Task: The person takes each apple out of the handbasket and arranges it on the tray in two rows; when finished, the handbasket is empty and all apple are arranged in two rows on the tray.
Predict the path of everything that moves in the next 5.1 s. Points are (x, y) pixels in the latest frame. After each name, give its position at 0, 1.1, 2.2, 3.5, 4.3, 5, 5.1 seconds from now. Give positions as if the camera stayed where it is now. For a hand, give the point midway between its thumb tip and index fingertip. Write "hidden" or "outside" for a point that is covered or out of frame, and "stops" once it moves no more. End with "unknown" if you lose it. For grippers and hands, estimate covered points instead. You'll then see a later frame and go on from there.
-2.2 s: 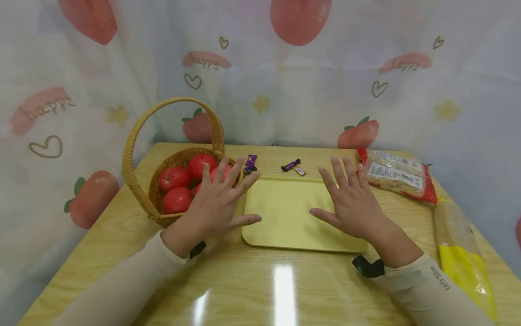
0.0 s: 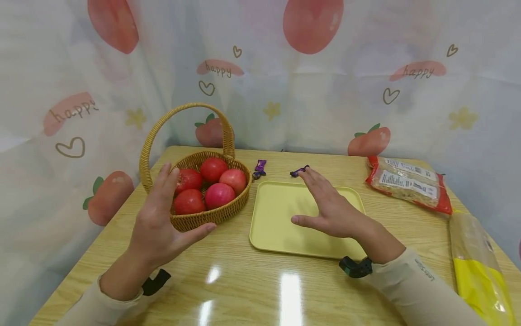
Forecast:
left hand: (193, 201) (165, 193) (155, 187) stops
right hand: (298, 196) (282, 186) (263, 178) (230, 184) (216, 187) (211, 194) (212, 194)

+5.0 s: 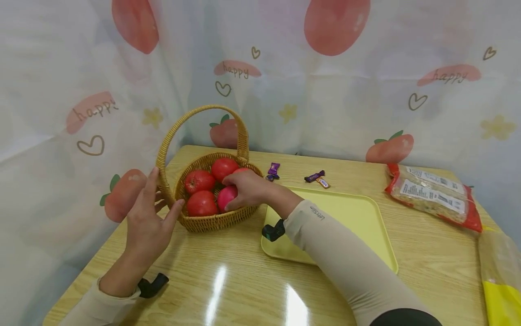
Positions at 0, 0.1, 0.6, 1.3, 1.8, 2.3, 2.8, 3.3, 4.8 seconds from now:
bright pink apple: (230, 198) (230, 198) (231, 196) (233, 192) (238, 188) (256, 183) (270, 179) (281, 181) (283, 190)
right hand: (224, 197) (225, 197) (228, 196) (229, 190) (234, 183) (253, 177) (269, 173) (281, 176) (279, 183)

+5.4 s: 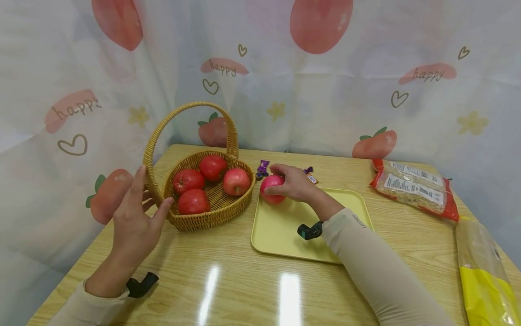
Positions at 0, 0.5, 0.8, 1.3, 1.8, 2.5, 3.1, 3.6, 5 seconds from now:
right hand: (269, 179) (268, 177) (267, 174) (261, 173) (252, 173) (235, 171) (231, 172) (229, 176) (231, 186)

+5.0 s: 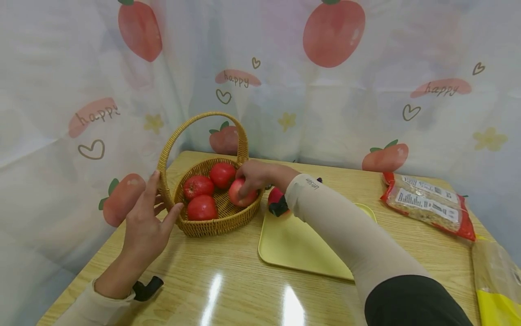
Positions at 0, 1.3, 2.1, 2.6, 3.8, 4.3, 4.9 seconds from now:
pale red-yellow apple: (243, 192) (243, 187) (260, 185) (280, 183) (315, 191) (314, 198) (313, 201)
right hand: (240, 193) (238, 184) (257, 182) (279, 178) (316, 187) (315, 197) (313, 197)

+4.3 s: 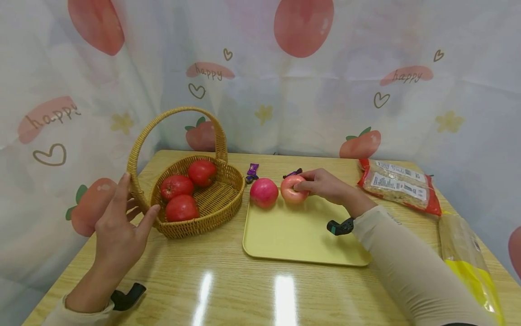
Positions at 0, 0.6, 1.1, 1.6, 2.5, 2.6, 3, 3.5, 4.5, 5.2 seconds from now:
right hand: (295, 188) (293, 188) (294, 183) (296, 180) (290, 173) (288, 173) (279, 173) (263, 175) (225, 165) (207, 161)

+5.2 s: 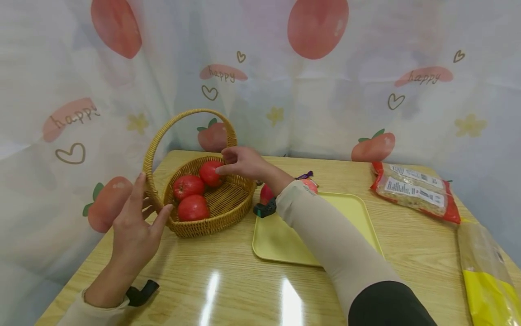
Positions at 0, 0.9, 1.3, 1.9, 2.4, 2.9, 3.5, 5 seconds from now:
right hand: (219, 162) (208, 161) (204, 165) (207, 171) (207, 180) (207, 178) (205, 173) (215, 165)

